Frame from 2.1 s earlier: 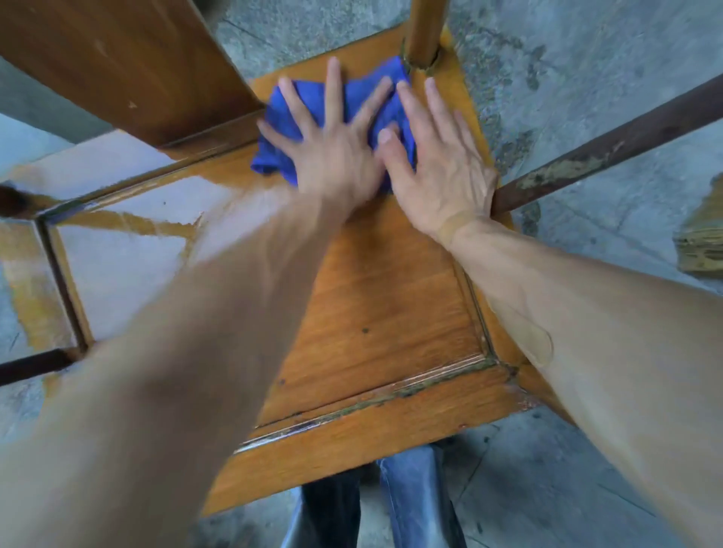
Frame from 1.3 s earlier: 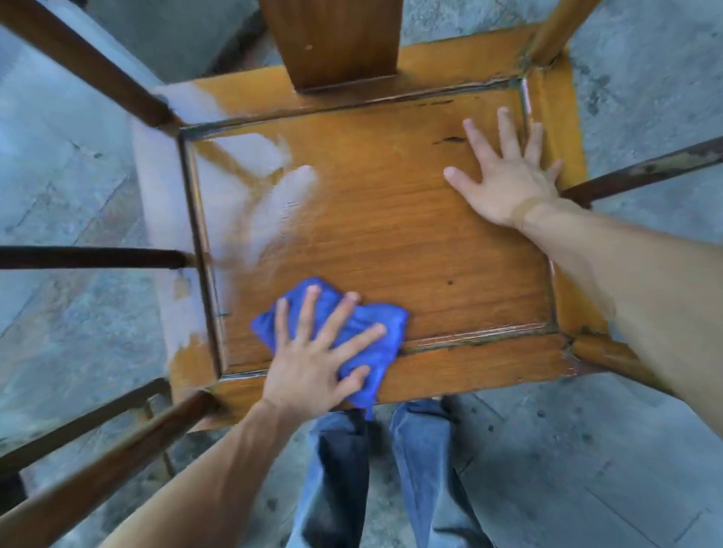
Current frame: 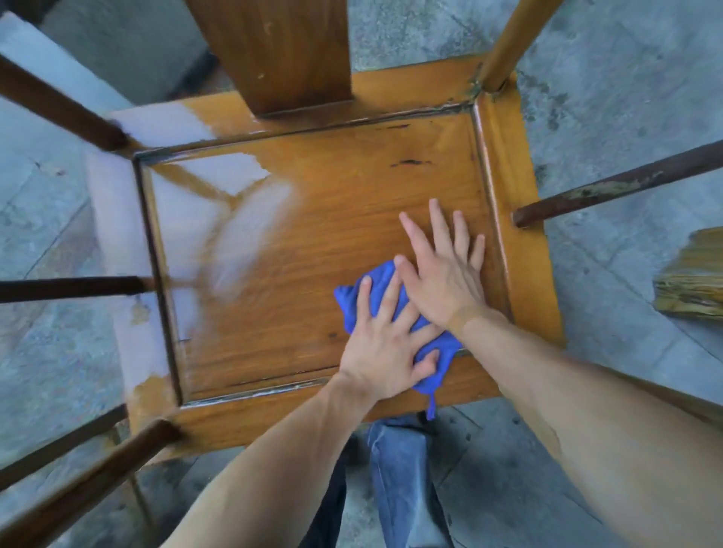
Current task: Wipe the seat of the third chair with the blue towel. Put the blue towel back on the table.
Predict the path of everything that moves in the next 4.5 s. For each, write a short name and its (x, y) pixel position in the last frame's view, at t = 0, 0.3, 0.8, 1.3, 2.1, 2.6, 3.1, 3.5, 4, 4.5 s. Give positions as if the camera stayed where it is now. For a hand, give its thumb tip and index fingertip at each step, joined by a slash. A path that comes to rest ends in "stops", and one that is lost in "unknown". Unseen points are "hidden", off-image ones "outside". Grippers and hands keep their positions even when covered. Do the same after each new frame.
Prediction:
blue towel: (398, 325) (307, 358) (296, 387) hidden hidden hidden hidden hidden hidden hidden
left hand: (425, 349)/(430, 310) (338, 381)/(326, 334) (252, 393)/(252, 362) unknown
right hand: (398, 260)/(403, 218) (348, 330)/(341, 293) (333, 374)/(324, 343) unknown

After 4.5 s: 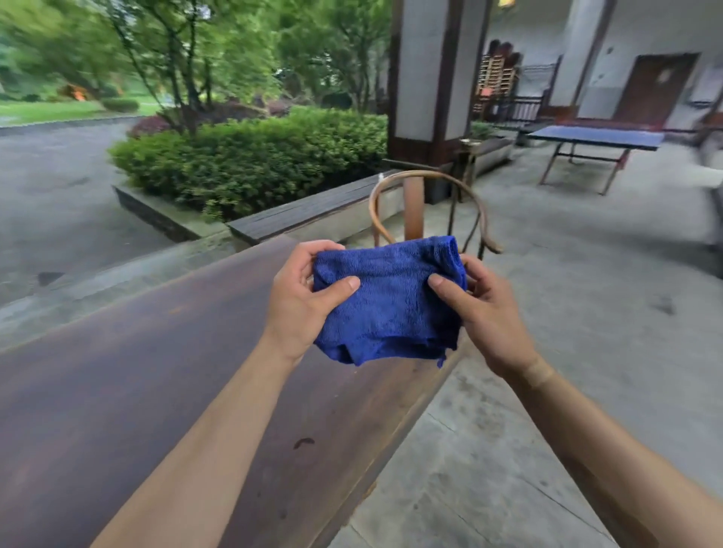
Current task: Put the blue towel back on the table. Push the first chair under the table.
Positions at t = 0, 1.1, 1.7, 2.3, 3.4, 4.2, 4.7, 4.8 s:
blue towel: (389, 301) (522, 239) (442, 223) (389, 248) (421, 361) (410, 361) stops
left hand: (357, 284)/(340, 252) (517, 212)/(512, 194) (443, 198)/(435, 187) (403, 220)/(395, 212) (412, 329)/(403, 323) (417, 259)/(406, 257) (439, 213)/(417, 203) (442, 210)/(419, 204)
right hand: (430, 278)/(426, 270) (563, 208)/(561, 201) (471, 191)/(470, 190) (422, 205)/(421, 204) (425, 314)/(424, 312) (431, 246)/(422, 244) (449, 203)/(438, 193) (453, 203)/(442, 193)

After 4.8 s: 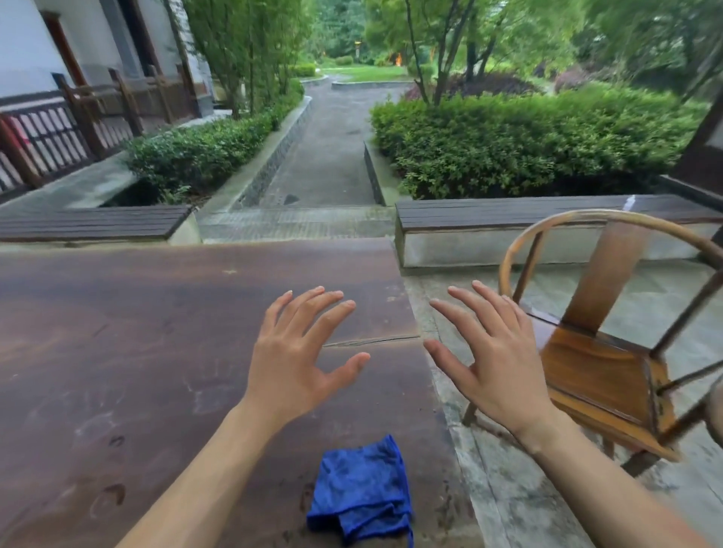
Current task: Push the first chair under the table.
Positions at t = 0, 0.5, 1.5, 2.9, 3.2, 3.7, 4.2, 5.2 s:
left hand: (362, 344)/(346, 304) (635, 423)/(624, 378) outside outside outside outside outside (681, 160)/(662, 157)
right hand: (432, 338)/(438, 303) outside outside outside outside outside outside (683, 151)/(668, 146)

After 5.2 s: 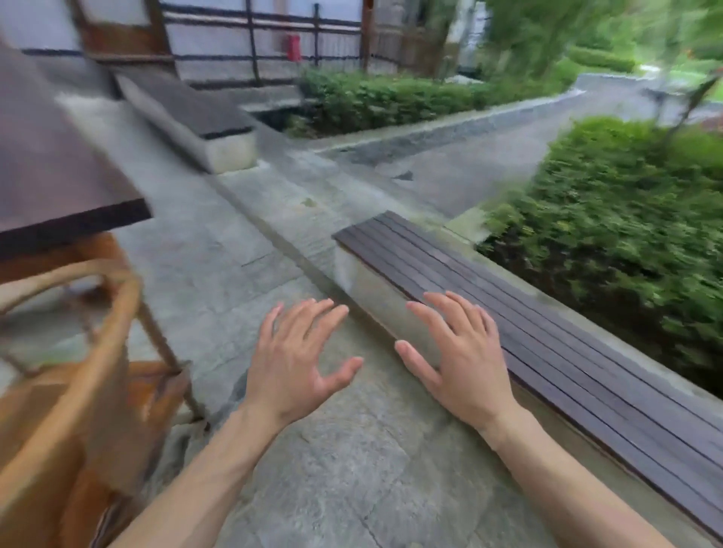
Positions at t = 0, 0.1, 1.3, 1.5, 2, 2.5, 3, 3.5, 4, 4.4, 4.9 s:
round-backed wooden armchair: (79, 412) (79, 412) (79, 412) (79, 412) (64, 483) (62, 483) (63, 481) (64, 477) (37, 483) (23, 460) outside
left hand: (356, 355)/(339, 312) (312, 347)/(291, 307) (144, 503)/(67, 513) (120, 531)/(61, 538) (131, 528)/(96, 538) (128, 525)/outside (126, 528)/outside (122, 531)/outside outside outside outside
right hand: (403, 342)/(414, 308) (358, 322)/(365, 291) (211, 357)/(201, 360) (184, 372)/(184, 378) (173, 446)/(164, 429) (156, 457)/(143, 430) (152, 453)/(136, 436) (146, 449)/(137, 432) (119, 455)/(115, 442) (95, 447)/(97, 434) (49, 431)/(61, 415)

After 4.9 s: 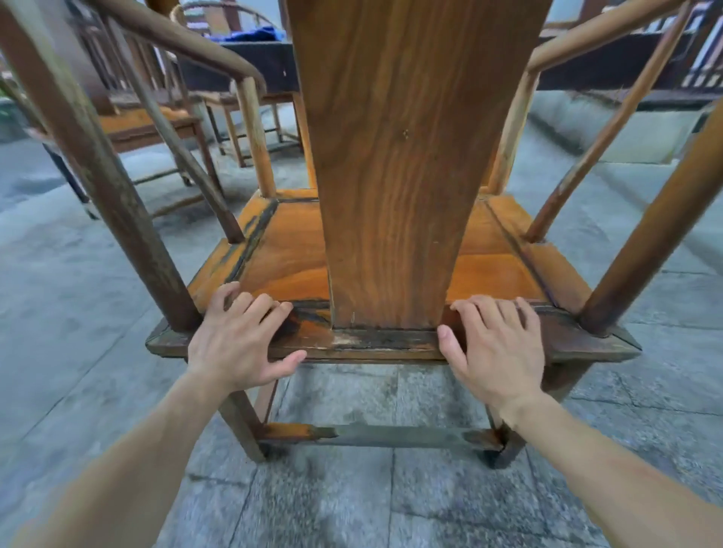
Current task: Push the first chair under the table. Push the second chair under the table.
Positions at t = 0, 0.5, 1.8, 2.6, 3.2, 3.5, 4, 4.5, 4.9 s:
round-backed wooden armchair: (390, 254) (382, 243) (284, 151) stops
left hand: (297, 343)/(276, 298) (281, 326)/(267, 286) unknown
right hand: (446, 321)/(462, 310) (421, 314)/(437, 304) unknown

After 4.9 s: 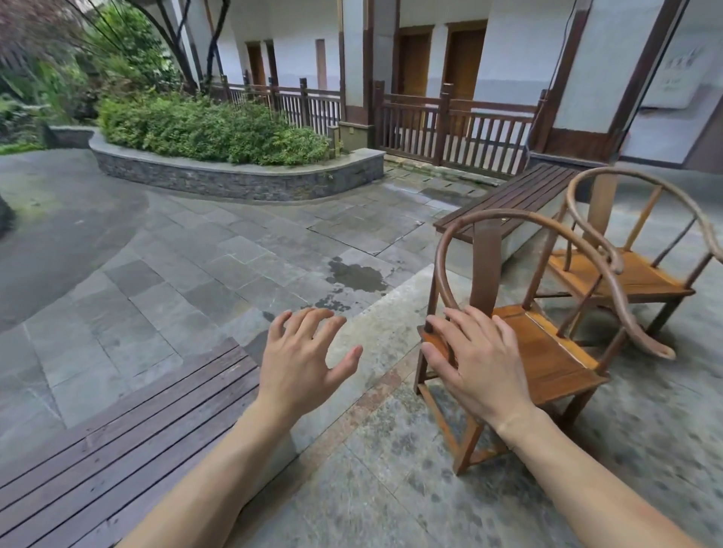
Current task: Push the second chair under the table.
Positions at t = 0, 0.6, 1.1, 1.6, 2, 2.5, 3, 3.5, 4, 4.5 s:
left hand: (354, 346)/(337, 324) (374, 228)/(365, 214) (357, 187)/(353, 180) (373, 160)/(372, 157) (401, 142)/(400, 137) (434, 134)/(435, 132) (496, 139)/(504, 136) (531, 154)/(544, 153) (522, 167)/(533, 168) (495, 183)/(506, 187)
right hand: (430, 345)/(432, 323) (413, 223)/(415, 216) (384, 187)/(388, 184) (394, 159)/(400, 157) (423, 140)/(427, 140) (452, 138)/(458, 137) (505, 141)/(516, 142) (529, 153)/(539, 157) (503, 163)/(506, 169) (469, 178)/(471, 186)

